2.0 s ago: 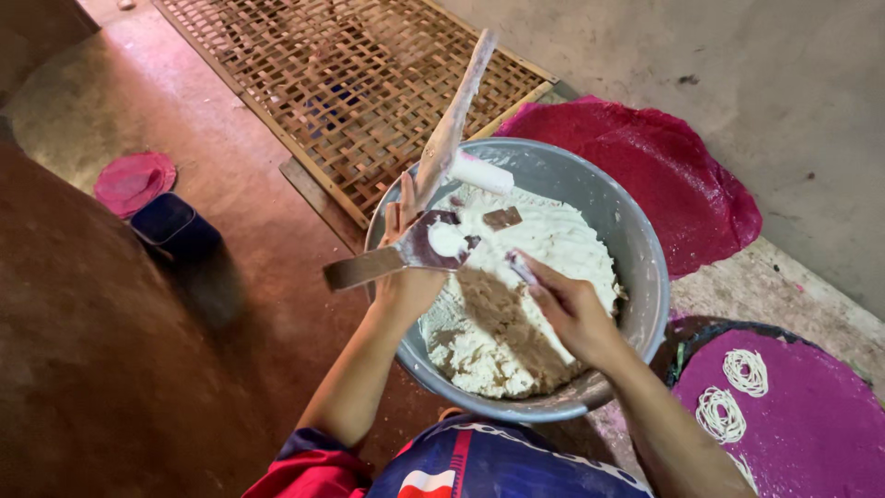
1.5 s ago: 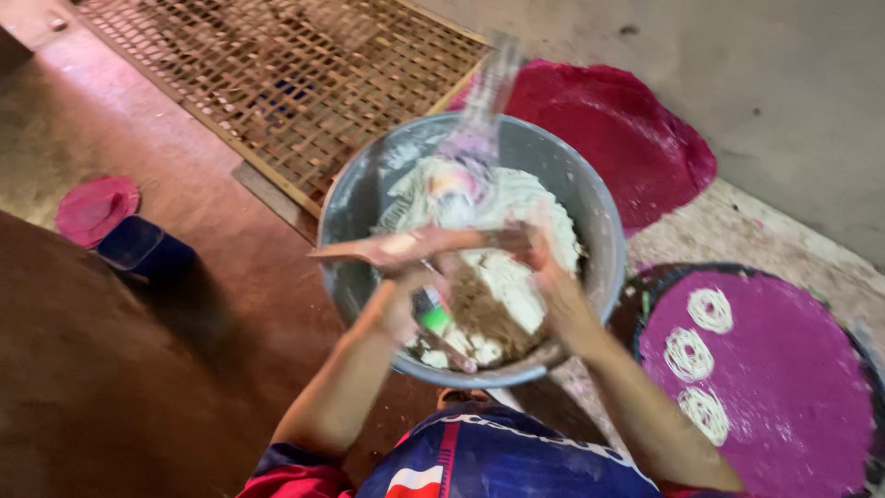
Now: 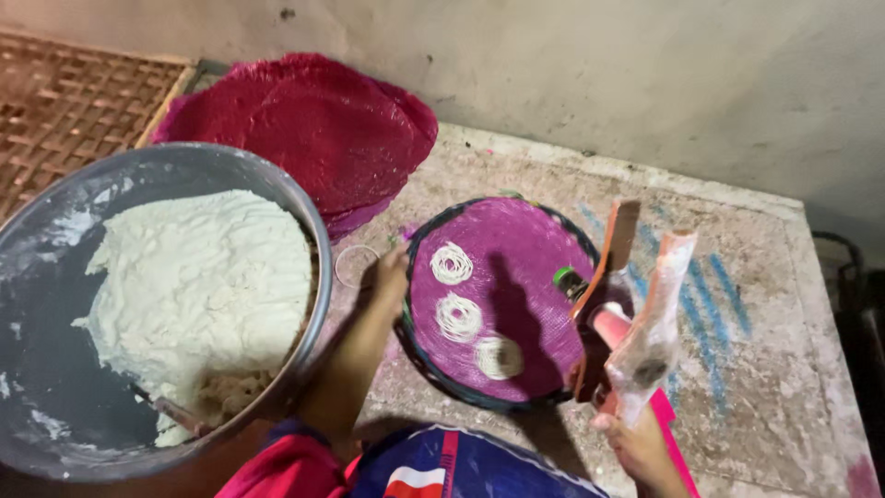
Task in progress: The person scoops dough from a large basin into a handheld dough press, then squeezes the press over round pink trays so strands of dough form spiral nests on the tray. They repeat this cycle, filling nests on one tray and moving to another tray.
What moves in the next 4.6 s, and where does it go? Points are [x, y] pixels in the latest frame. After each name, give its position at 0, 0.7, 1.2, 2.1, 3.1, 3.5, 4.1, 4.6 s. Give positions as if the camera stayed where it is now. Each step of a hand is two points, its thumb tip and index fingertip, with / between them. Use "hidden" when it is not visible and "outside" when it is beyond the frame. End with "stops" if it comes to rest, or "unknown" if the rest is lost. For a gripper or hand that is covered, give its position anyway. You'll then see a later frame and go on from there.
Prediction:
wooden dough press plunger half: [650, 346] [542, 324] [517, 289] [502, 264] [506, 270] [478, 236] [490, 215] [494, 214]
wooden dough press barrel half with green nozzle: [595, 307] [484, 327] [471, 301] [461, 270] [469, 294] [446, 249] [463, 233] [461, 221]
left hand: [407, 257]/[412, 246] [392, 260]/[419, 235] [405, 216]/[422, 214] [396, 200]/[418, 207] [379, 198]/[432, 187] [371, 172]/[399, 184] [386, 162]/[410, 173] [429, 212]/[443, 221]
right hand: [600, 420]/[607, 398] [585, 384]/[531, 386] [558, 313]/[545, 357] [538, 292]/[539, 312] [541, 291]/[524, 335] [509, 254]/[516, 288] [521, 234]/[536, 269] [521, 227]/[524, 255]

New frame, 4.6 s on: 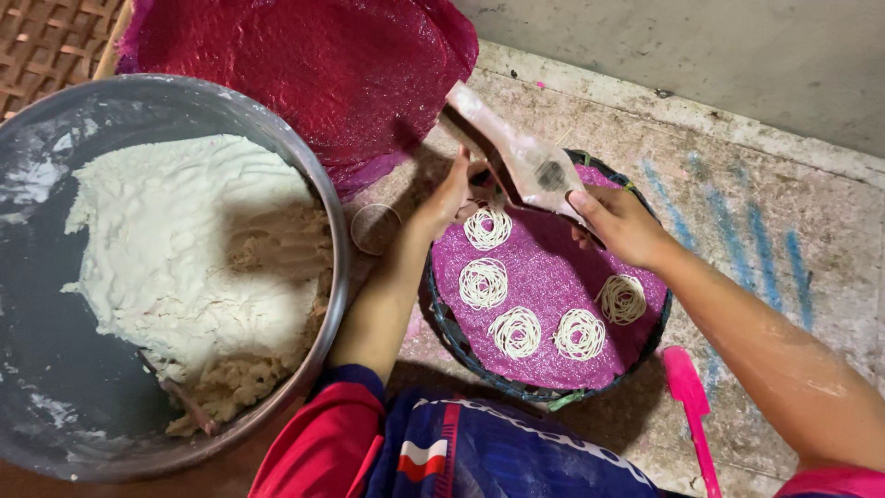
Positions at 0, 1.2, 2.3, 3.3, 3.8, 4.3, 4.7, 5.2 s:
wooden dough press plunger half: [542, 172] [600, 246] [635, 242] [631, 223] [658, 217] [692, 199] outside [292, 409]
wooden dough press barrel half with green nozzle: [501, 177] [558, 248] [591, 243] [596, 228] [618, 209] [651, 183] [439, 422] [114, 356]
left hand: [459, 155]/[474, 162] [496, 150]/[519, 177] [534, 235]/[540, 216] [538, 119]/[560, 151] [591, 152]/[620, 192] [589, 220]/[599, 179] [482, 491]/[514, 455] [138, 396]/[181, 379]
right hand: [577, 194]/[572, 223] [631, 277]/[635, 309] [665, 281]/[648, 311] [666, 251]/[654, 263] [690, 249]/[683, 261] [701, 251]/[706, 241] outside/[613, 411] [374, 375]/[348, 343]

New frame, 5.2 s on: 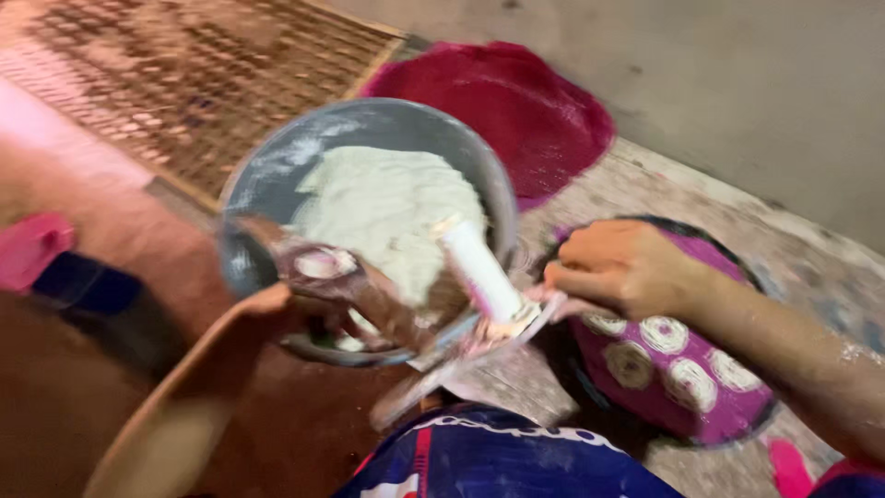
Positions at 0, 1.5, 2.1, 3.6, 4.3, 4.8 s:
wooden dough press plunger half: [491, 325] [257, 177] [216, 203] [375, 188] [309, 115] [384, 188]
wooden dough press barrel half with green nozzle: [329, 279] [251, 273] [240, 279] [322, 258] [302, 219] [328, 251]
dough-covered knife: hidden [333, 201] hidden [342, 251] [390, 235] [365, 251]
left hand: [336, 313]/[357, 316] [270, 277]/[287, 267] [275, 274]/[269, 270] [361, 260]/[342, 216] [331, 219]/[277, 164] [367, 266]/[334, 210]
right hand: [562, 314]/[552, 283] [385, 215]/[360, 190] [431, 308]/[382, 284] [395, 255]/[374, 237] [404, 247]/[395, 221] [399, 259]/[401, 248]

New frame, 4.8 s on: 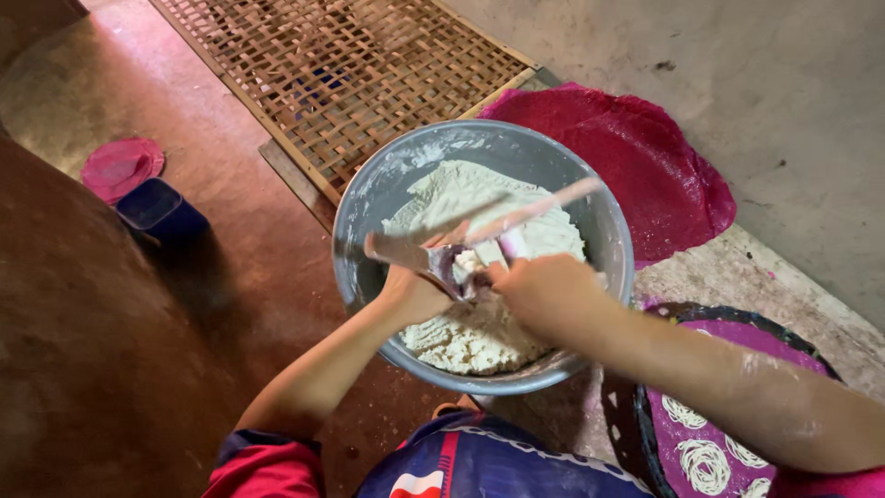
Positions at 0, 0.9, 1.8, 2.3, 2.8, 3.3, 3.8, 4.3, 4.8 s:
wooden dough press plunger half: [514, 221] [492, 208] [429, 140] [466, 158] outside outside outside outside outside
wooden dough press barrel half with green nozzle: [442, 266] [416, 259] [396, 229] [420, 253] [621, 421] [736, 463] outside outside [786, 480]
dough-covered knife: [485, 278] [493, 258] [475, 254] [471, 332] stops
round black-rimmed tray with purple liner: [744, 411] [744, 411] [744, 411] [744, 411] [744, 411] [744, 411] [698, 422] [760, 441] [760, 441]
left hand: [474, 290]/[461, 229] [439, 275]/[445, 220] [414, 239]/[405, 199] [439, 274]/[443, 258] [659, 480]/[656, 444] outside/[712, 488] [666, 302]/[678, 294] [620, 431]/[590, 371] [790, 360]/[835, 374]
right hand: [512, 293]/[513, 282] [571, 272]/[538, 257] [482, 271]/[470, 241] [523, 291]/[515, 241] outside outside outside outside outside

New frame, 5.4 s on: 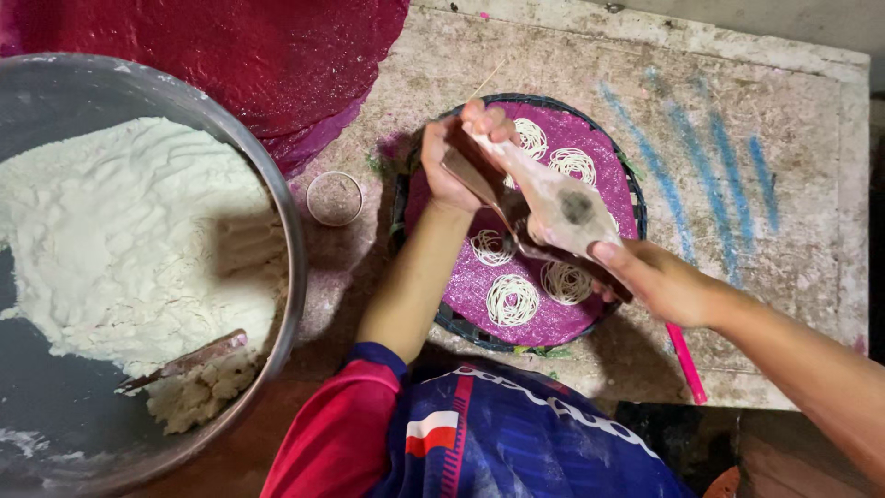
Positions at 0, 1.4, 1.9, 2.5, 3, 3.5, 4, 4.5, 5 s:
wooden dough press plunger half: [567, 208] [529, 225] [475, 179] [482, 151] [488, 143] [647, 163] [792, 343] [793, 311] [651, 265]
wooden dough press barrel half with green nozzle: [514, 219] [476, 252] [434, 200] [448, 178] [449, 159] [587, 181] [739, 311] [735, 285] [604, 271]
round dark red mesh sheet: [249, 53] [249, 53] [249, 53] [249, 53] [249, 53] [249, 53] outside [537, 195] [521, 223]
left hand: [445, 119]/[466, 126] [344, 156]/[431, 116] [326, 114]/[362, 129] [334, 93]/[370, 103] [401, 148]/[430, 159] [356, 117]/[338, 65] [331, 13]/[337, 8] [551, 279]/[572, 261] [524, 239]/[548, 200]
right hand: [603, 249]/[595, 290] [570, 242]/[549, 288] [519, 200]/[534, 239] [524, 177]/[536, 198] [525, 176]/[527, 190] [667, 248]/[604, 213] [780, 404]/[716, 343] [783, 378]/[705, 311] [686, 317]/[625, 327]

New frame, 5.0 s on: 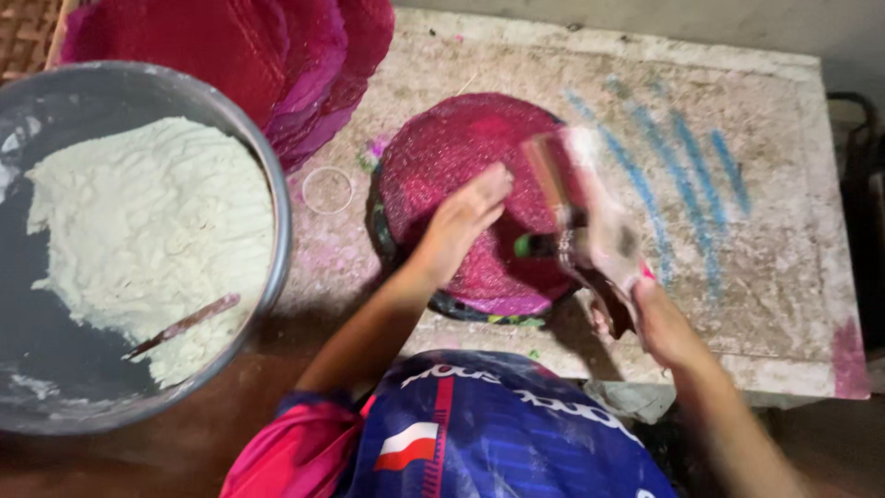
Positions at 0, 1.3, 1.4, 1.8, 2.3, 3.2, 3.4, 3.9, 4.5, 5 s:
wooden dough press plunger half: [608, 232] [503, 196] [501, 192] [506, 188] [458, 173] [449, 155] [446, 149] [461, 125] [266, 435] [147, 316]
wooden dough press barrel half with green nozzle: [567, 242] [471, 215] [468, 207] [470, 202] [434, 203] [430, 183] [418, 169] [431, 140] [184, 444] outside
left hand: [477, 195]/[506, 172] [390, 140]/[420, 154] [396, 138]/[434, 146] [436, 212]/[448, 194] [342, 122]/[363, 138] [336, 120]/[359, 135] [349, 120]/[381, 116] [400, 200]/[386, 164] [230, 464]/[252, 416] outside/[33, 375]
right hand: [641, 275]/[592, 297] [538, 220]/[554, 236] [537, 219]/[547, 235] [541, 215]/[540, 215] [500, 189]/[524, 224] [486, 168]/[516, 184] [482, 164]/[501, 173] [487, 152]/[499, 164] [315, 413]/[323, 350] [207, 259]/[167, 250]

